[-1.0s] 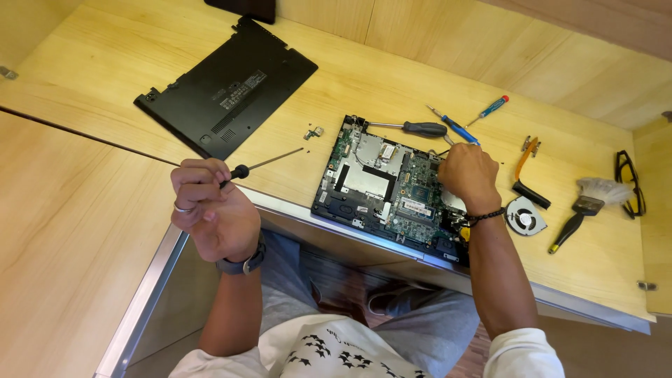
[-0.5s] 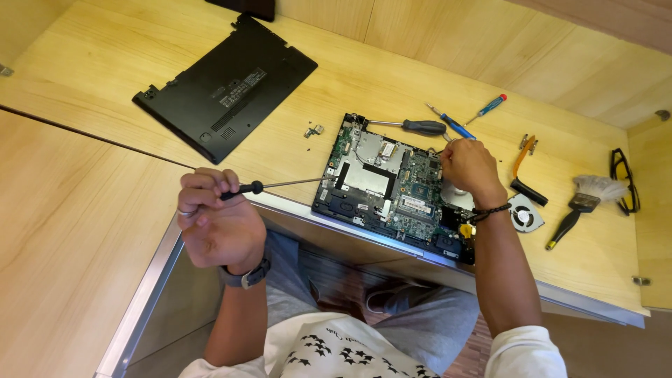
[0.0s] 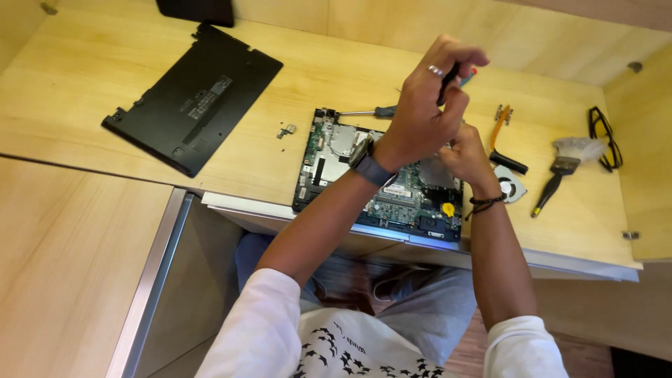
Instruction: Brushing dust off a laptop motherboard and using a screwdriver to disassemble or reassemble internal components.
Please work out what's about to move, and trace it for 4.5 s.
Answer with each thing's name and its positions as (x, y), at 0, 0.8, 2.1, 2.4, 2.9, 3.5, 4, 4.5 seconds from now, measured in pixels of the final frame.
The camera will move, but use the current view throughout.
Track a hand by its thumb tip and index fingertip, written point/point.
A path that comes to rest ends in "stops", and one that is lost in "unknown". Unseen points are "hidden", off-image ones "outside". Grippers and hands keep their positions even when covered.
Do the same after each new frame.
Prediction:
long black-handled screwdriver: (442, 97) (477, 87) (473, 87) (474, 88) (390, 93) (228, 172) (187, 198) (338, 193)
left hand: (450, 89)/(483, 65) (506, 68)/(533, 48) (503, 82)/(517, 52) (482, 79)/(515, 48) (374, 83)/(367, 49) (188, 183)/(150, 170) (145, 219)/(104, 215) (300, 196)/(274, 167)
right hand: (436, 143)/(438, 148) (423, 140)/(442, 156) (420, 141)/(420, 143) (419, 140)/(420, 135) (419, 139)/(416, 134) (353, 163)/(351, 152) (307, 177)/(304, 173) (389, 199)/(384, 184)

